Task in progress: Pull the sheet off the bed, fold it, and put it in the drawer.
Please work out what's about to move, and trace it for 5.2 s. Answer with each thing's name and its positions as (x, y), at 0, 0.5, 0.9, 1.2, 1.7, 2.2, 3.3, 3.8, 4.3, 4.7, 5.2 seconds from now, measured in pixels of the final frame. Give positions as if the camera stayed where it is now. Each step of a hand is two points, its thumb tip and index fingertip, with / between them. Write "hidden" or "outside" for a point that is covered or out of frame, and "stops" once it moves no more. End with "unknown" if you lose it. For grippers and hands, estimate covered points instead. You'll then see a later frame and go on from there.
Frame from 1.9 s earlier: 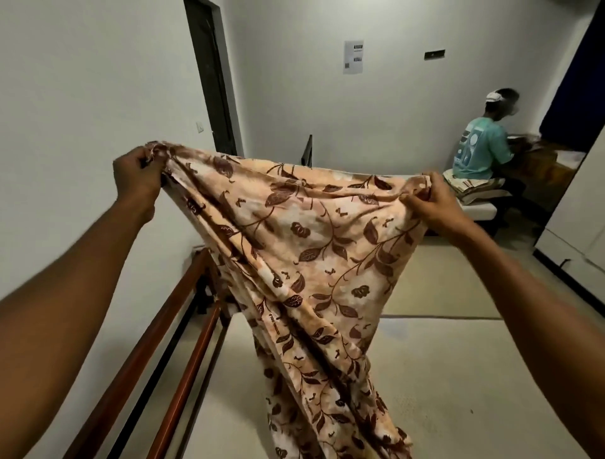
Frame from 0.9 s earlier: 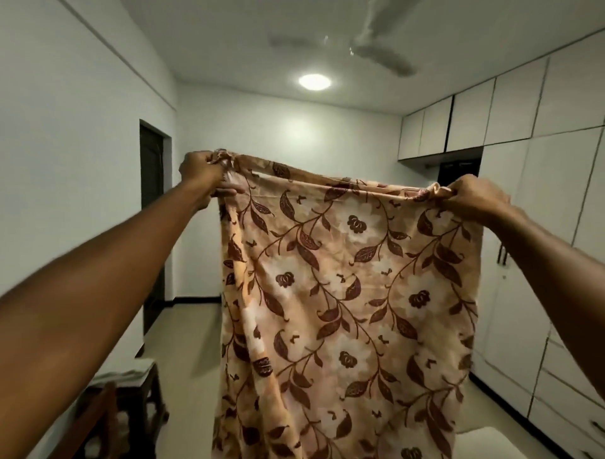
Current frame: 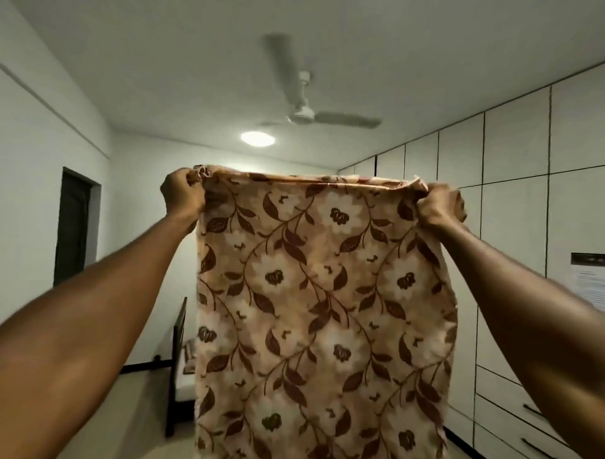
peach floral bed sheet: (321, 312) (315, 324) (282, 333) (242, 342) (229, 403) (212, 381) (202, 344) outside outside outside outside
left hand: (189, 188)/(197, 191) (170, 174)/(178, 175) (146, 168)/(153, 167) (105, 169)/(114, 175) (63, 226)/(77, 223) (96, 232)/(105, 229) (83, 256)/(81, 250) outside outside unknown
right hand: (420, 206)/(418, 209) (402, 198)/(408, 201) (383, 217)/(394, 216) (363, 231)/(366, 230) (329, 245)/(331, 248) (297, 254)/(299, 255) (288, 272)/(287, 267) (334, 417)/(333, 411) outside outside outside

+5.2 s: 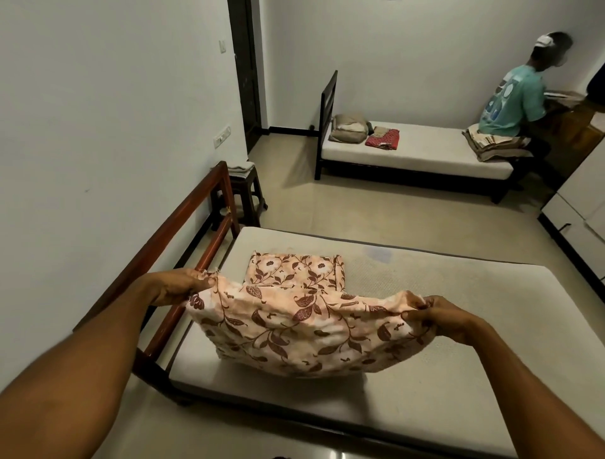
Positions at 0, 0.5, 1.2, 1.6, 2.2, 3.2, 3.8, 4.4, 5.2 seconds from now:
peach floral bed sheet: (304, 317) (300, 295) (300, 278) (299, 291) (297, 288) (299, 297) (301, 301) stops
left hand: (215, 282)/(217, 289) (224, 258)/(223, 265) (254, 239)/(253, 244) (263, 247)/(261, 251) (279, 258)/(278, 251) (299, 320)/(297, 307) (288, 341)/(284, 324) (241, 343)/(230, 348) (252, 347)/(244, 353)
right hand: (405, 316)/(403, 314) (382, 285)/(383, 283) (349, 254)/(353, 252) (348, 256)/(350, 256) (315, 266)/(320, 257) (309, 318)/(312, 304) (316, 343)/(320, 327) (360, 346)/(371, 350) (340, 355)/(342, 361)

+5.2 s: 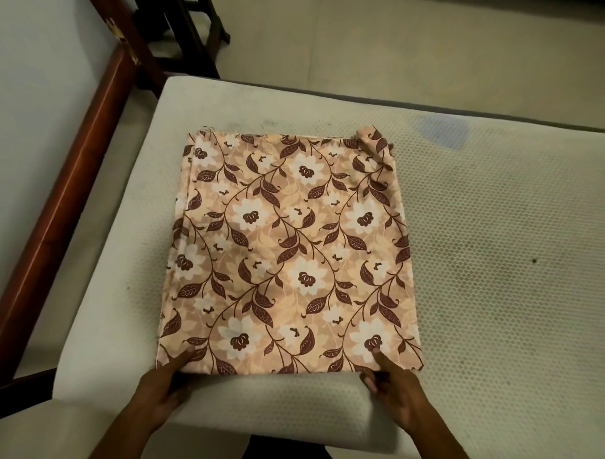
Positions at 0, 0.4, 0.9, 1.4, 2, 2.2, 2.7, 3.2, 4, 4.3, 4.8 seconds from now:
peach floral bed sheet: (291, 251) (287, 275) (285, 262) (285, 220) (290, 209) (289, 208) (293, 210) (293, 208) (291, 216) (291, 263) (292, 260)
left hand: (196, 352)/(186, 352) (177, 395)/(171, 390) (156, 362)/(152, 358) (160, 192)/(160, 200) (214, 153)/(212, 154) (262, 197)/(258, 179) (221, 170)/(208, 153) (209, 200)/(190, 182) (194, 253)/(186, 255) (187, 305)/(172, 314) (289, 292)/(284, 266)
right hand: (371, 355)/(371, 356) (370, 396)/(371, 399) (401, 365)/(402, 367) (408, 196)/(404, 220) (367, 162)/(369, 163) (321, 192)/(329, 172) (356, 176)/(370, 159) (379, 206)/(393, 189) (382, 256)/(390, 267) (396, 306)/(405, 320) (300, 287)/(305, 259)

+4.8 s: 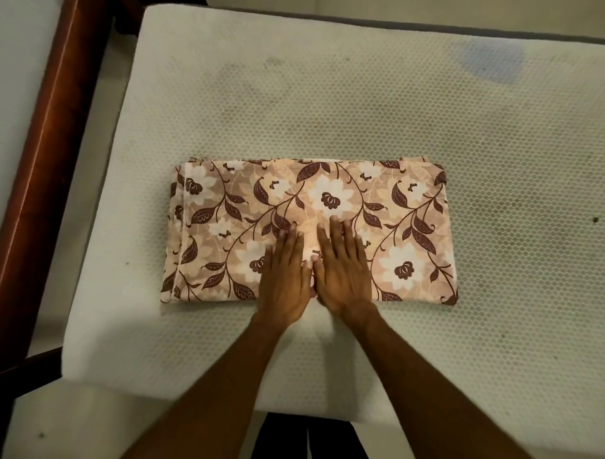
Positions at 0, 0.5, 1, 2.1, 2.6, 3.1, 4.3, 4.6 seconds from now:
peach floral bed sheet: (308, 227) (308, 228) (305, 225) (251, 224) (235, 222) (222, 220) (240, 223) (242, 225)
left hand: (307, 264)/(300, 234) (223, 232)/(201, 207) (339, 254)/(328, 220) (287, 244)/(311, 232) unknown
right hand: (318, 257)/(324, 225) (427, 240)/(450, 219) (424, 239)/(434, 245) (281, 210)/(274, 187) unknown

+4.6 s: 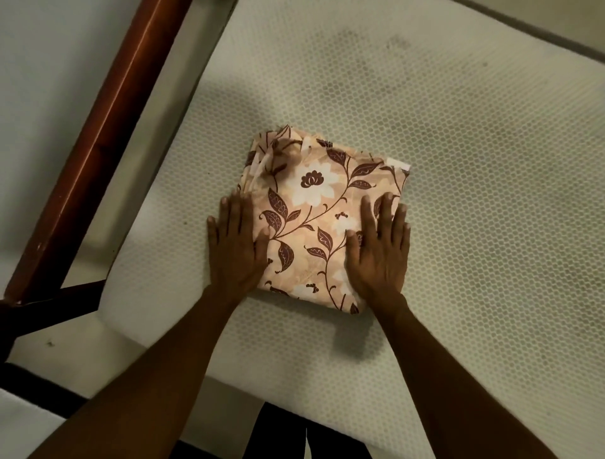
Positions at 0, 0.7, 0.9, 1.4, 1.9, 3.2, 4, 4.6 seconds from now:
peach floral bed sheet: (319, 222) (318, 224) (317, 222) (340, 252) outside hidden hidden hidden
left hand: (262, 229)/(241, 198) (266, 209)/(245, 195) (270, 207)/(241, 212) (293, 223)/(288, 229) outside unknown
right hand: (355, 233)/(377, 201) (375, 236)/(396, 224) (373, 229)/(375, 236) (419, 251)/(409, 250) outside unknown

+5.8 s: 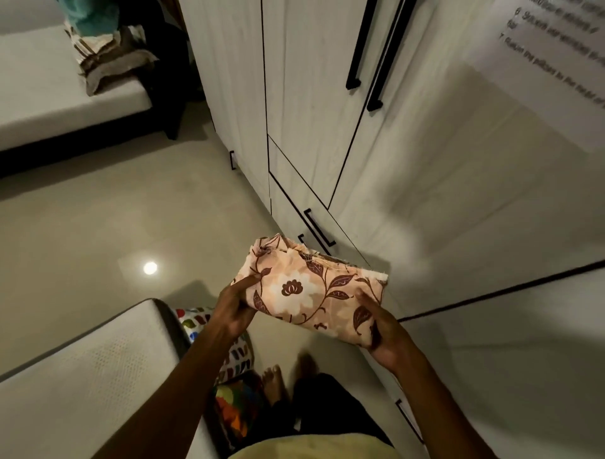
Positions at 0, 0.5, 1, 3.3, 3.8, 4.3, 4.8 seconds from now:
peach floral bed sheet: (310, 292) (306, 239) (290, 213) (255, 226) (249, 223) (256, 219) (264, 234)
wardrobe drawer with black handle: (296, 230) hidden hidden (291, 222) (269, 230) (271, 208) (271, 208)
left hand: (266, 280)/(267, 270) (263, 215)/(268, 218) (264, 180)/(268, 188) (232, 220)/(242, 238) (228, 210)/(233, 229) (251, 206)/(258, 218) unknown
right hand: (354, 296)/(348, 291) (342, 242)/(341, 243) (319, 218)/(319, 226) (272, 257)/(287, 255) (241, 274)/(243, 281) (251, 269)/(248, 267) (283, 254)/(282, 257)

